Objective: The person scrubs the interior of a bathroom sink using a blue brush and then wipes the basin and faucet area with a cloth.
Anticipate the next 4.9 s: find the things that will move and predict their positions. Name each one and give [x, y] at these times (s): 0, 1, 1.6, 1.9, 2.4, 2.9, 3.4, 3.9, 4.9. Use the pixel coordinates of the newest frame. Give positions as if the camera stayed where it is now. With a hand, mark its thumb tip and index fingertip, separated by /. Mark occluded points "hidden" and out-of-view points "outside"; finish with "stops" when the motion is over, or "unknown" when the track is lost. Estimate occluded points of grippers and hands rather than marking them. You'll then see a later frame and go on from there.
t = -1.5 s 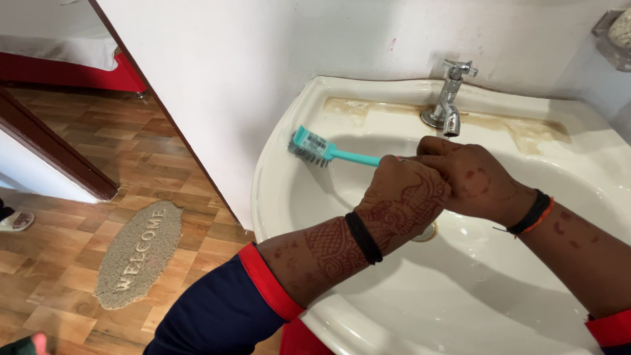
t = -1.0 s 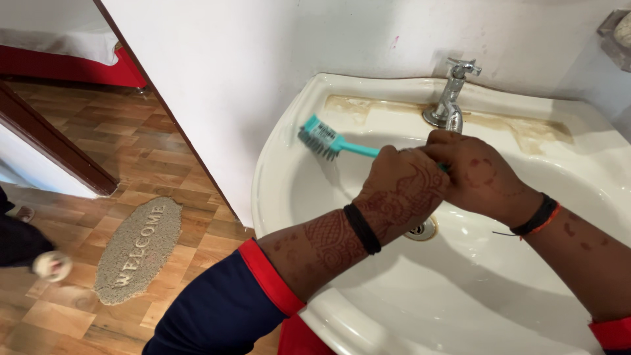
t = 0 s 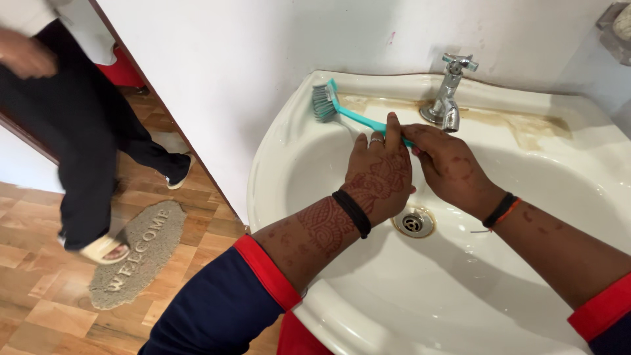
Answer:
turquoise scrub brush: [377, 125] [371, 100] [426, 95] [396, 99] [422, 99] [422, 102] [429, 94] [551, 116] [488, 88]
left hand: [409, 189]/[395, 140] [401, 162]/[384, 108] [428, 162]/[429, 112] [418, 155]/[411, 120] [428, 165]/[428, 115] [431, 172]/[432, 120] [434, 156]/[438, 94] [534, 171]/[546, 97] [482, 154]/[486, 91]
right hand: [415, 154]/[399, 133] [413, 126]/[380, 104] [436, 141]/[428, 108] [427, 145]/[409, 111] [436, 142]/[430, 120] [462, 136]/[439, 120] [447, 109]/[425, 93] [560, 30]/[545, 29] [511, 80]/[491, 76]

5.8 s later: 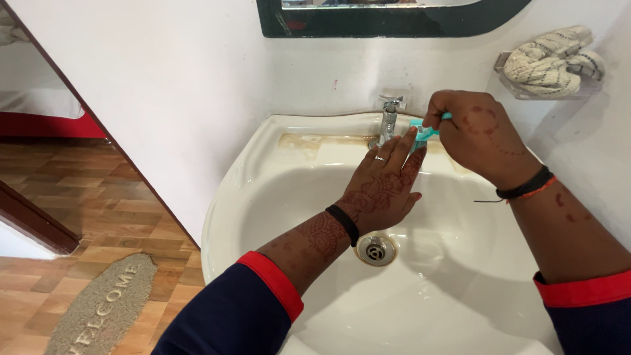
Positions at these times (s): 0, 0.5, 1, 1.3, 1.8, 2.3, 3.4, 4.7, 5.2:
turquoise scrub brush: [426, 133] [445, 123] [445, 132] [449, 133] [441, 154] [438, 144] [415, 152] [396, 144] [407, 150]
left hand: [417, 196]/[418, 146] [416, 195]/[417, 149] [414, 197]/[417, 152] [415, 196]/[418, 152] [421, 204]/[427, 158] [431, 216]/[444, 172] [411, 169]/[411, 147] [405, 149]/[409, 131] [412, 154]/[415, 132]
right hand: [448, 122]/[432, 122] [453, 122]/[448, 126] [448, 132]/[442, 133] [455, 128]/[449, 130] [444, 156]/[433, 151] [442, 147]/[434, 147] [423, 165]/[414, 165] [432, 163]/[399, 147] [442, 159]/[419, 155]

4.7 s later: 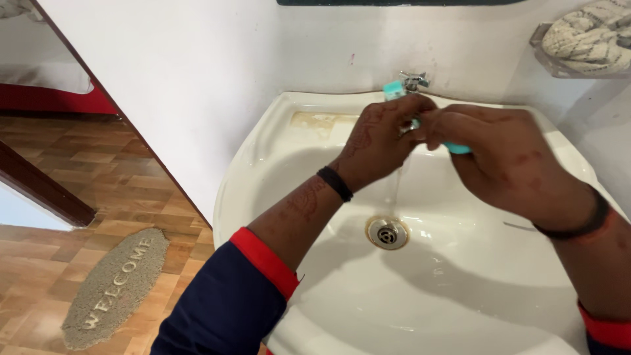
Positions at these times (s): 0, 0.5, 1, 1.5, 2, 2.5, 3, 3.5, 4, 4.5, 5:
turquoise scrub brush: [419, 123] [432, 130] [454, 94] [456, 90] [491, 90] [450, 124] [448, 123] [482, 121] [516, 145] [525, 126] outside
left hand: [429, 129]/[434, 110] [436, 135]/[441, 111] [435, 119]/[451, 82] [416, 106]/[428, 74] [415, 113]/[424, 84] [438, 159]/[448, 133] [441, 172]/[452, 135] [458, 195]/[474, 147] [458, 203]/[476, 155] [454, 210]/[472, 163] [441, 221]/[471, 186]
right hand: [460, 145]/[424, 126] [472, 141]/[448, 135] [488, 106]/[469, 111] [490, 88]/[480, 92] [526, 84]/[518, 95] [470, 120]/[456, 116] [458, 119]/[448, 116] [497, 113]/[485, 110] [518, 145]/[516, 140] [536, 119]/[525, 114] [615, 223]/[597, 208]

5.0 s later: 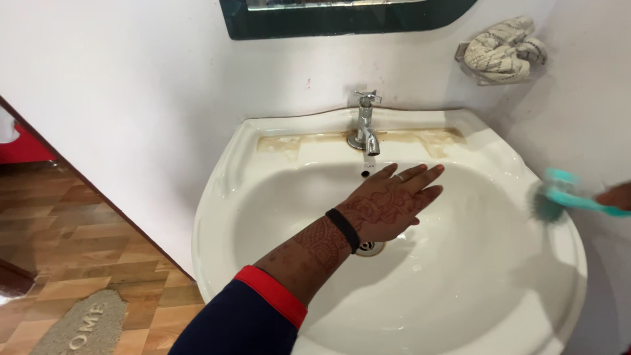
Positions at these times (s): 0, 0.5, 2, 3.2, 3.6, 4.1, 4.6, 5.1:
turquoise scrub brush: [590, 204] [610, 209] [542, 251] [451, 263] [450, 264] [436, 315] [429, 289] [412, 250]
left hand: [414, 224]/[434, 189] [414, 228]/[435, 197] [407, 229]/[421, 204] [405, 228]/[412, 209] [416, 239]/[424, 209] [421, 297]/[440, 284] [408, 297]/[438, 270] [417, 260]/[422, 248]
right hand: [548, 204]/[533, 194] [565, 237]/[548, 224] [553, 273]/[522, 263] [493, 283]/[455, 267] [491, 287]/[460, 269] [472, 329]/[438, 308] [442, 303]/[421, 284] [474, 91]/[494, 60]

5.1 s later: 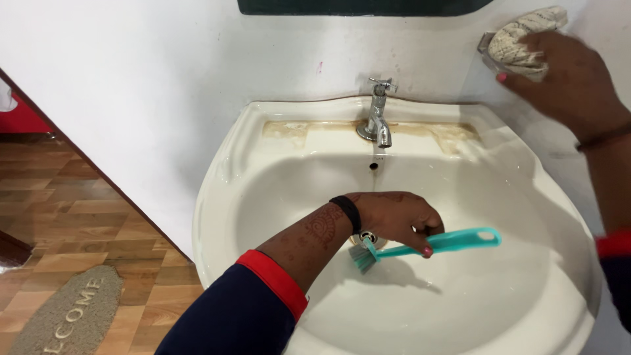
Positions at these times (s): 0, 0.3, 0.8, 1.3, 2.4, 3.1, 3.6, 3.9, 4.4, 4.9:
turquoise scrub brush: [424, 246] [413, 247] [419, 254] [422, 256] [418, 256] [413, 241] [408, 238] stops
off-white checked cloth: [525, 41] [525, 41] [605, 162] [544, 188] [478, 113] [495, 119] [519, 148] [542, 177] [579, 244] outside
left hand: [429, 256]/[434, 244] [418, 257]/[419, 248] [421, 262]/[425, 251] [424, 266]/[425, 252] [419, 265]/[421, 254] [411, 250]/[413, 238] [412, 245]/[414, 231] stops
right hand: [499, 85]/[522, 53] [517, 62]/[545, 31] [547, 143]/[556, 127] [530, 230]/[532, 191] [456, 137]/[463, 118] [487, 137]/[491, 113] [515, 177]/[513, 155] [536, 212]/[531, 180] [579, 280]/[583, 242] outside/[586, 350]

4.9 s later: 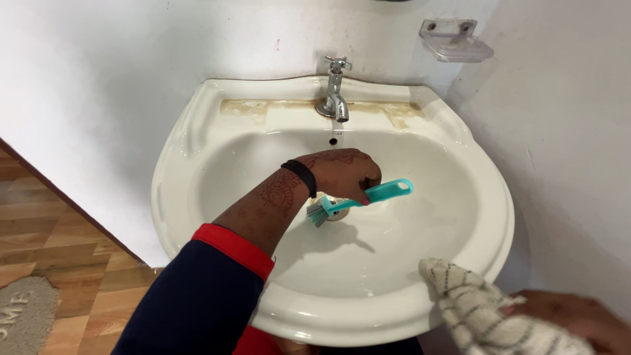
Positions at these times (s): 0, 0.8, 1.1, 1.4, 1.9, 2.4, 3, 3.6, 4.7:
turquoise scrub brush: [359, 199] [357, 198] [356, 200] [357, 198] [360, 203] [356, 207] [369, 215] [365, 211] [358, 211]
off-white checked cloth: [488, 316] [463, 127] [459, 132] [468, 157] [492, 272] [430, 119] [390, 102] [352, 120] [423, 258]
left hand: [365, 206]/[366, 192] [359, 205]/[362, 192] [360, 206]/[363, 192] [362, 206]/[365, 191] [363, 208]/[367, 194] [359, 213]/[362, 200] [366, 220]/[368, 210] [362, 219]/[364, 208] [360, 219]/[366, 205]
right hand: [504, 314]/[501, 275] [461, 121]/[473, 117] [458, 127]/[475, 130] [467, 153]/[483, 149] [475, 262]/[472, 257] [435, 148]/[438, 114] [388, 113]/[390, 106] [357, 133]/[355, 110] [431, 261]/[406, 261]

